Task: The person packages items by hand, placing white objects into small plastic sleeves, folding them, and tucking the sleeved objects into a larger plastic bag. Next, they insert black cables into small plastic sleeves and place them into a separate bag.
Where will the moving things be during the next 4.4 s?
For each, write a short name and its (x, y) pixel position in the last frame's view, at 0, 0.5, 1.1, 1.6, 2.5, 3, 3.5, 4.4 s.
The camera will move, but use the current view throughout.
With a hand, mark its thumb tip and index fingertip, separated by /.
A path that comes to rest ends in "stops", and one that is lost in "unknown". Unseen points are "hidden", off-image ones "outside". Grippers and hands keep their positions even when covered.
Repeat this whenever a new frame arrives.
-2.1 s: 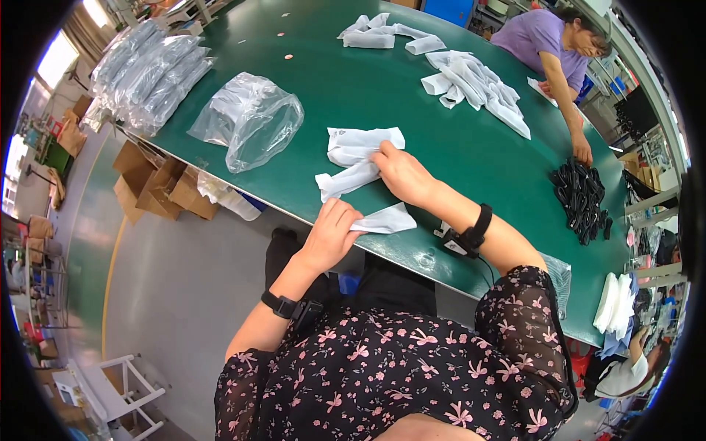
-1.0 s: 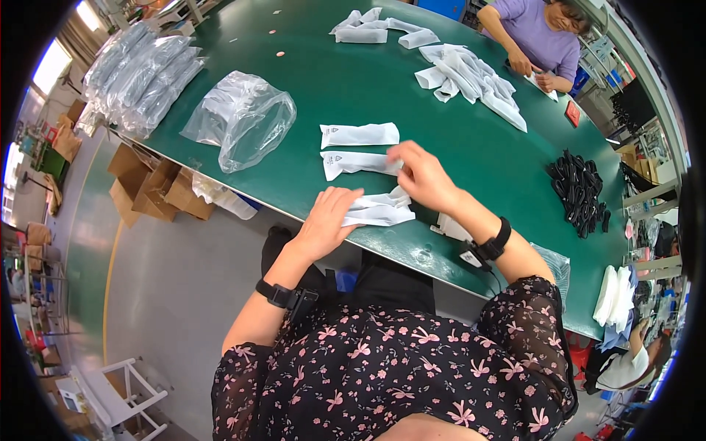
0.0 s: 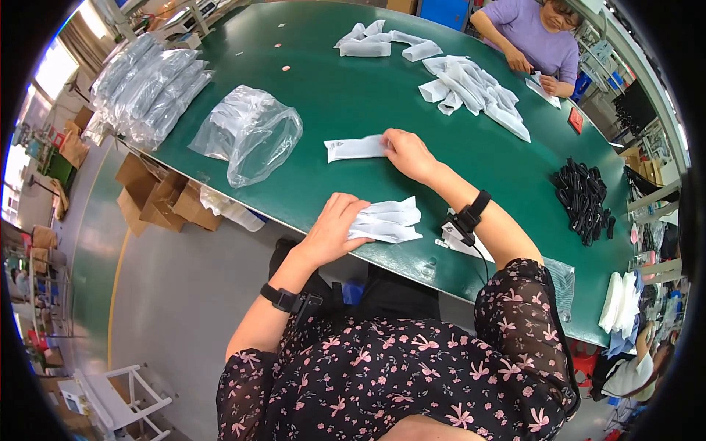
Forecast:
white sleeved packet: (384, 233) (382, 232) (383, 229) (390, 232) (395, 234) (391, 230) (371, 219) (261, 162)
white sleeved packet: (383, 207) (382, 205) (393, 200) (415, 194) (402, 199) (395, 194) hidden hidden
white sleeved packet: (359, 148) (367, 156) (380, 191) (397, 190) (397, 193) (389, 192) hidden hidden
white sleeved packet: hidden hidden hidden (450, 103) (377, 164) (384, 180) hidden hidden
clear plastic bag of packets: (248, 132) (248, 132) (248, 132) (248, 132) (248, 132) (248, 132) (248, 132) (228, 132)
left hand: (365, 238)/(368, 202) (367, 236)/(367, 203) (367, 234)/(370, 201) (374, 238)/(377, 188) (377, 237)/(379, 192) (374, 234)/(374, 190) (371, 225)/(367, 183) (231, 171)/(231, 168)
right hand: (387, 155)/(381, 133) (397, 161)/(393, 162) (405, 191)/(391, 182) (444, 109)/(443, 99) (404, 167)/(396, 157) (407, 190)/(398, 169) (384, 229)/(369, 180) (232, 160)/(241, 151)

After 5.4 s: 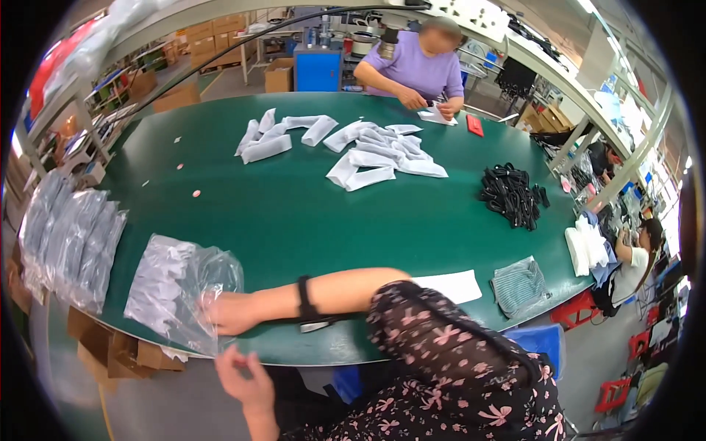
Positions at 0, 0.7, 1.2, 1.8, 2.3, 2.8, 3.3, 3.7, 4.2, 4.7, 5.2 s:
pile of white sleeved packets: (382, 152) (375, 157) (362, 168) (316, 211) (329, 211) stops
white sleeved packet: (370, 179) (370, 179) (367, 187) (344, 251) (348, 282) (368, 309) (372, 329) (373, 323) (368, 312) (364, 326) (371, 334)
white sleeved packet: (421, 169) (421, 169) (415, 186) (390, 202) (390, 202) (397, 196) (341, 279) (341, 295) (363, 293) (353, 311) (363, 317)
white sleeved packet: hidden (363, 171) (345, 183) (289, 243) (289, 243) (289, 243) (289, 243) (289, 243) (285, 235) (274, 259) (319, 294)
white sleeved packet: hidden hidden hidden hidden (304, 226) (304, 226) (304, 226) (304, 226) (296, 235) (287, 245) (311, 278)
left hand: (242, 356)/(230, 351) (339, 341)/(324, 311) (338, 345)/(322, 313) (337, 330)/(321, 306) (332, 296)/(304, 276) (354, 326)/(341, 315) (358, 341)/(353, 331) (354, 329)/(350, 319) (347, 326)/(342, 301) (344, 340)/(336, 317) (356, 346)/(348, 323)
right hand: (215, 334)/(199, 320) (394, 147)/(402, 131) (365, 161)/(368, 151) (308, 228)/(303, 205) (327, 246)/(326, 240) (388, 204)/(386, 197) (361, 255)/(355, 247) (361, 289)/(354, 278) (284, 245)/(279, 219) (267, 232)/(271, 226) (356, 270)/(343, 264)

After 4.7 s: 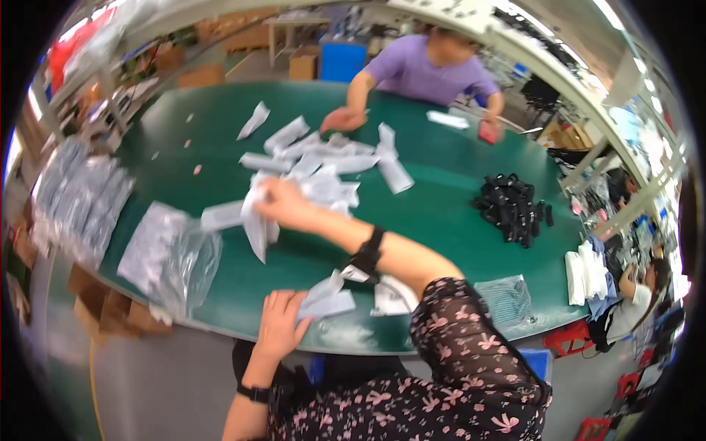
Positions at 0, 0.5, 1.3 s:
white sleeved packet: (257, 229) (292, 269) (316, 287)
white sleeved packet: (268, 217) (285, 251) (294, 259)
right hand: (255, 203)/(261, 199) (334, 252)/(322, 244) (325, 257)/(322, 250)

